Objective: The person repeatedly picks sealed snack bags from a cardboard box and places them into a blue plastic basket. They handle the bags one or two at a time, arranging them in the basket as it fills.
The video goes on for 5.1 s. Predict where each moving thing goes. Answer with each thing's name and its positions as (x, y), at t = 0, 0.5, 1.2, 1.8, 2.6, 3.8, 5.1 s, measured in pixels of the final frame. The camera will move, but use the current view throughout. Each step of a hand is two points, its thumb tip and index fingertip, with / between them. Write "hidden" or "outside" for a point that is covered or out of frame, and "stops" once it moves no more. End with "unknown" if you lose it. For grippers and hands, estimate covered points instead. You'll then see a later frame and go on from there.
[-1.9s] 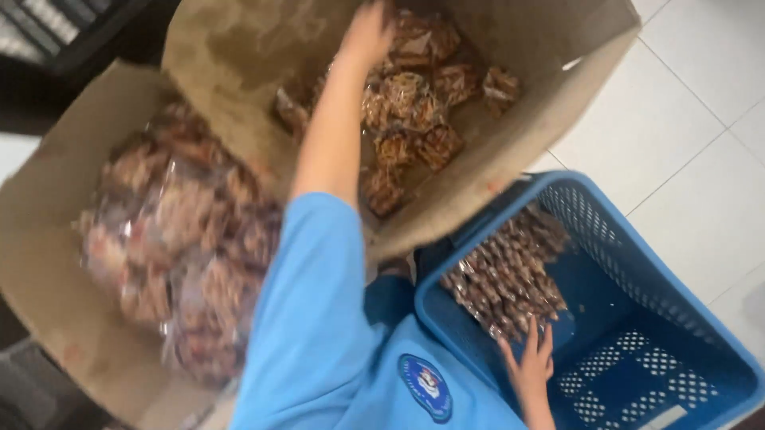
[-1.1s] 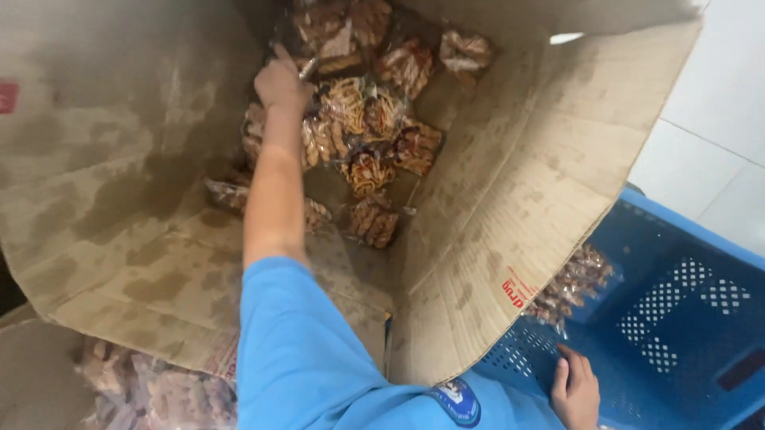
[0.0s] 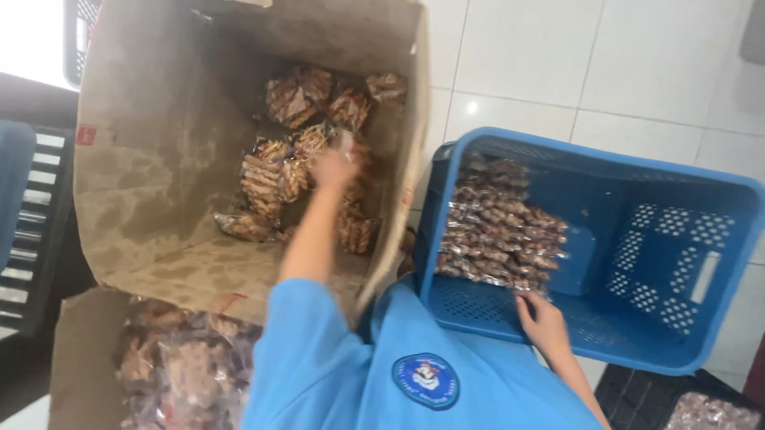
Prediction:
clear bag of twisted biscuits: (338, 153) (538, 338) (576, 336) (522, 257) (556, 329) (545, 198) hidden
clear bag of twisted biscuits: (351, 148) (570, 277) (697, 332) (681, 300) (573, 341) (549, 211) hidden
left hand: (364, 158)/(340, 154) (529, 334)/(517, 307) (596, 352)/(567, 313) (508, 253)/(516, 254) (557, 299)/(559, 278) (555, 212)/(547, 185) (278, 98)/(297, 95)
right hand: (518, 297)/(513, 293) (628, 327)/(585, 250) (694, 338)/(698, 307) (679, 314)/(690, 286) (570, 316)/(569, 288) (550, 221)/(557, 210) (546, 244)/(551, 223)

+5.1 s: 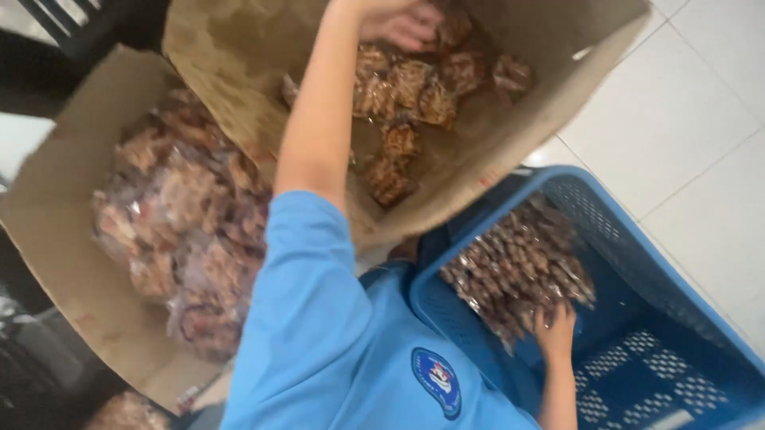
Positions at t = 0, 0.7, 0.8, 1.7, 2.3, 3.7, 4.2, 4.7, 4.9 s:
pair of clear biscuit bags: (368, 96) (368, 101) (368, 100) (393, 102) (525, 371) (545, 384) (533, 339) (511, 322) (519, 335)
left hand: (422, 8)/(437, 20) (349, 84)/(344, 82) (362, 81)/(345, 81) (404, 111)/(386, 90) outside/(549, 420) (537, 379)/(550, 346) (551, 392)/(546, 295) (533, 325)/(501, 307) (560, 324)/(520, 322)
right hand: (538, 309)/(555, 296) (501, 357)/(498, 354) (501, 359)/(500, 354) (504, 349)/(500, 344) (553, 386)/(543, 372) (582, 425)/(584, 405) (555, 364)/(615, 359) (517, 350)/(539, 327) (523, 356)/(568, 338)

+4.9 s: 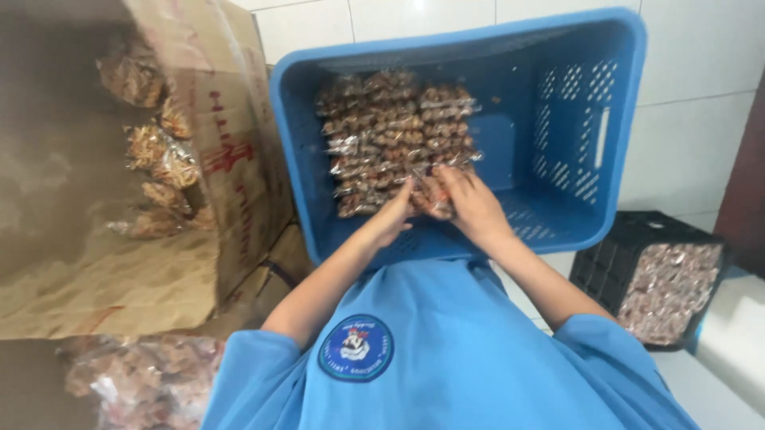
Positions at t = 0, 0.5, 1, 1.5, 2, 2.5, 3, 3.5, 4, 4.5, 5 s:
pair of clear biscuit bags: (435, 193) (509, 130) (477, 149) (476, 151) (470, 88) (447, 87) (445, 88) (447, 82) (447, 83) (444, 79) (440, 89)
left hand: (415, 169)/(414, 189) (472, 112)/(472, 63) (467, 122)/(457, 90) (467, 116)/(451, 92) (450, 110)/(450, 84) (457, 117)/(444, 91) (453, 135)/(443, 113) (436, 100)/(421, 88) (442, 93)/(415, 73) (438, 89)/(421, 67) (457, 103)/(460, 85)
right hand: (439, 210)/(441, 168) (502, 137)/(527, 121) (468, 159)/(496, 145) (472, 165)/(502, 146) (477, 106)/(487, 68) (462, 94)/(453, 74) (460, 81)/(448, 61) (448, 99)/(439, 67) (462, 70)/(467, 68) (473, 64)/(464, 64) (447, 126)/(465, 108)

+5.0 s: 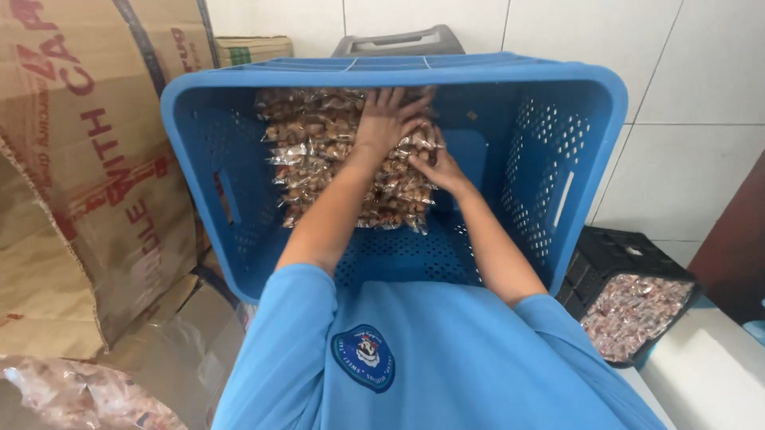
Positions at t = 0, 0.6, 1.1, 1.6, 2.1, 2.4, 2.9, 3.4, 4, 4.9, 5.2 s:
pair of clear biscuit bags: (406, 103) (390, 79) stops
clear bag of twisted biscuits: hidden hidden hidden (87, 34) (98, 25) (135, 40) (147, 6) (100, 37) outside (364, 352) (365, 353)
clear bag of twisted biscuits: hidden hidden hidden outside outside outside outside (105, 34) outside (477, 398) (483, 419)
left hand: (422, 125)/(429, 102) (402, 135)/(406, 101) (196, 233)/(157, 214) (26, 108)/(33, 106) (111, 8)/outside (136, 19)/(140, 31) (185, 17)/outside (145, 39)/(135, 18) outside (359, 341)/(354, 321) (356, 338)/(359, 324)
right hand: (401, 155)/(431, 130) (433, 138)/(432, 144) (465, 128)/(471, 121) (377, 236)/(382, 222) (364, 257)/(369, 257) (373, 254)/(377, 254) (371, 255)/(373, 256) (360, 255)/(362, 253) outside/(166, 344) (507, 370)/(485, 332) (479, 386)/(504, 338)

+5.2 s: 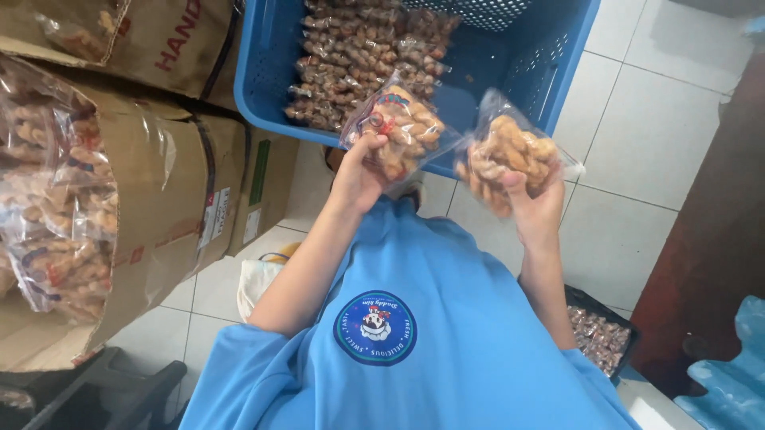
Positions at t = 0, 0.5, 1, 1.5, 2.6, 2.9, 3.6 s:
clear bag of twisted biscuits: (397, 129) (385, 121) (370, 18) (388, 56) (348, 124) (341, 93) (362, 73)
clear bag of twisted biscuits: (514, 155) (487, 92) outside (417, 52) (397, 105) (347, 41) (358, 24)
left hand: (384, 133)/(386, 132) (373, 145)/(408, 99) outside/(388, 19) (399, 65)/(427, 60) (353, 110)/(350, 103) (338, 63)/(339, 37) (352, 82)/(345, 30)
right hand: (501, 170)/(525, 138) (485, 124)/(505, 92) (446, 43)/(473, 22) (403, 118)/(454, 62) (414, 128)/(435, 101) (416, 74)/(395, 77) (374, 94)/(406, 53)

